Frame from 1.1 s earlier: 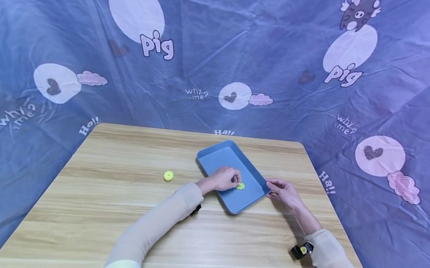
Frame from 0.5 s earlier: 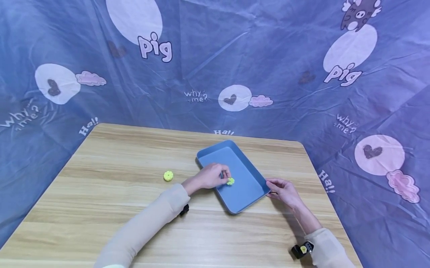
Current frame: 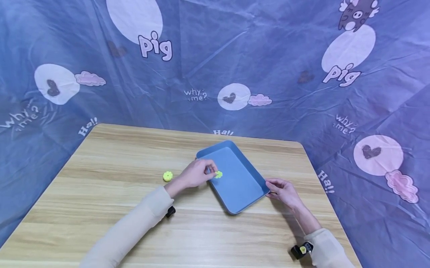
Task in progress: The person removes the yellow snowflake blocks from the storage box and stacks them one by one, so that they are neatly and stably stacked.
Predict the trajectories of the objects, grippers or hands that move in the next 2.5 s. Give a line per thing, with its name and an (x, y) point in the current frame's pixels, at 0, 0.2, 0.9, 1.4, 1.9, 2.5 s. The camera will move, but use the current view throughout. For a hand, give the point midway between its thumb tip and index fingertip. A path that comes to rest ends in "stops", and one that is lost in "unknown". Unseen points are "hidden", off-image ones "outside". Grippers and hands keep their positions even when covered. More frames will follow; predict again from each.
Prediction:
yellow snowflake block: (218, 174) (214, 173) (194, 168) (177, 168) (169, 175) (168, 175)
left hand: (221, 176) (216, 173) (195, 168) (176, 169) (168, 176) (167, 175)

